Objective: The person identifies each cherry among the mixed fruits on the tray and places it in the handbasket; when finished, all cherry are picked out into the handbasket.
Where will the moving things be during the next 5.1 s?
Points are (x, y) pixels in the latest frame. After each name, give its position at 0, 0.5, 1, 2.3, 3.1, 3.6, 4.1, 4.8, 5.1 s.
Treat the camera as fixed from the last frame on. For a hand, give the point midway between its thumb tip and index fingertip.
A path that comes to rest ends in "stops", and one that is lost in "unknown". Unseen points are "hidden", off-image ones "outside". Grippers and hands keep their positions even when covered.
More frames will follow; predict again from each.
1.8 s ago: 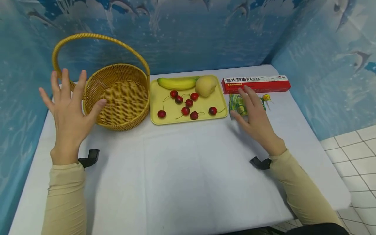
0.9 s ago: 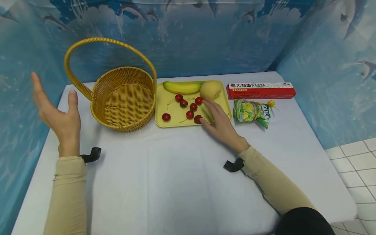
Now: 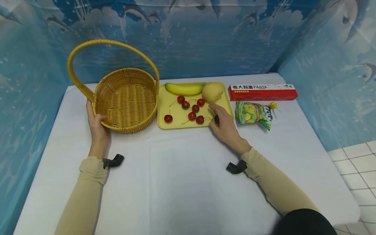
dark red cherry: (217, 119) (218, 120) (221, 119) (176, 108) (136, 116) stops
red cherry: (200, 119) (200, 119) (200, 119) (200, 119) (200, 119) (200, 119) (205, 115) (182, 110) (160, 106)
right hand: (217, 112) (219, 117) (221, 117) (180, 110) (177, 110) (204, 116) (207, 115) (185, 110) (163, 107)

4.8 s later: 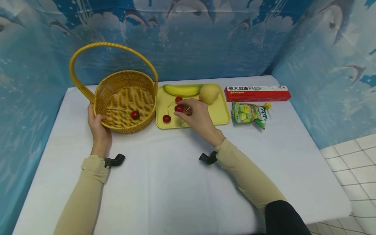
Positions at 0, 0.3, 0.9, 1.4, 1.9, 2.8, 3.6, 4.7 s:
red cherry: (179, 109) (159, 105) (141, 101) stops
red cherry: (183, 105) (183, 105) (183, 105) (183, 105) (184, 107) (165, 105) (129, 125) (129, 125)
right hand: (182, 110) (161, 106) (156, 98) (185, 101) (186, 106) (166, 104) (145, 98) (170, 117)

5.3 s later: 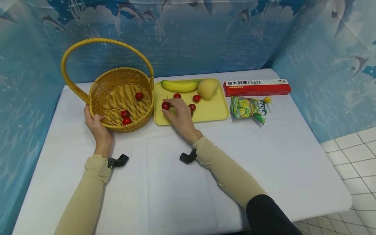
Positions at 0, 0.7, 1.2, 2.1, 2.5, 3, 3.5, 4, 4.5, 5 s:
red cherry: (166, 106) (152, 103) (121, 98) stops
red cherry: (177, 97) (177, 97) (177, 97) (173, 101) (172, 103) (166, 109) (166, 109) (151, 100) (126, 105) (126, 105)
right hand: (169, 105) (156, 105) (159, 105) (175, 104) (175, 105) (172, 112) (171, 110) (157, 98) (145, 99) (183, 99)

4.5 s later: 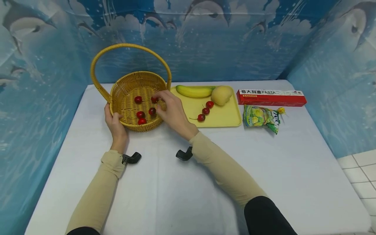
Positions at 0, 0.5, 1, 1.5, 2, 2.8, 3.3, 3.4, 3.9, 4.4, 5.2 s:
red cherry: (201, 117) (201, 117) (201, 117) (198, 120) (197, 119) (174, 103) (162, 109) stops
red cherry: (206, 111) (206, 111) (206, 111) (206, 111) (206, 111) (206, 111) (206, 111) (206, 111) (206, 111) (204, 111) (199, 114)
right hand: (161, 101) (197, 103) (211, 112) (203, 120) (202, 120) (179, 102) (167, 98) (173, 99) (205, 101) (209, 111) (203, 114)

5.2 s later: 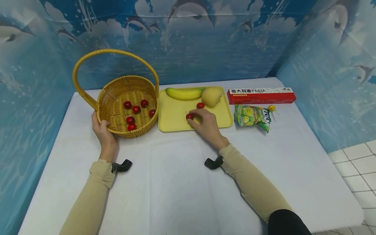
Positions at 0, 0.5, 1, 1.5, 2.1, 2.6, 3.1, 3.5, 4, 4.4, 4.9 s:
red cherry: (190, 117) (187, 111) (153, 108) (119, 98) (128, 110) stops
red cherry: (200, 106) (200, 106) (200, 106) (200, 106) (200, 106) (200, 106) (198, 107) (198, 109) (195, 113) stops
right hand: (194, 117) (191, 111) (156, 108) (122, 96) (166, 103) (198, 103) (202, 108) (202, 110) (198, 113) stops

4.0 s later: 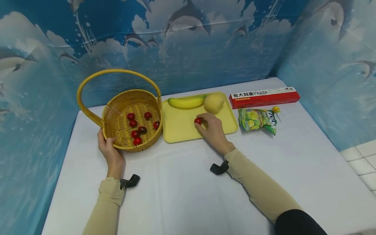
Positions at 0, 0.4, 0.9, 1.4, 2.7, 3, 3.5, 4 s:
red cherry: (199, 121) (198, 121) (198, 121) (197, 122) (196, 122) (196, 122) (179, 118) (140, 113)
right hand: (202, 121) (201, 121) (201, 121) (201, 121) (200, 122) (200, 121) (183, 117) (142, 112)

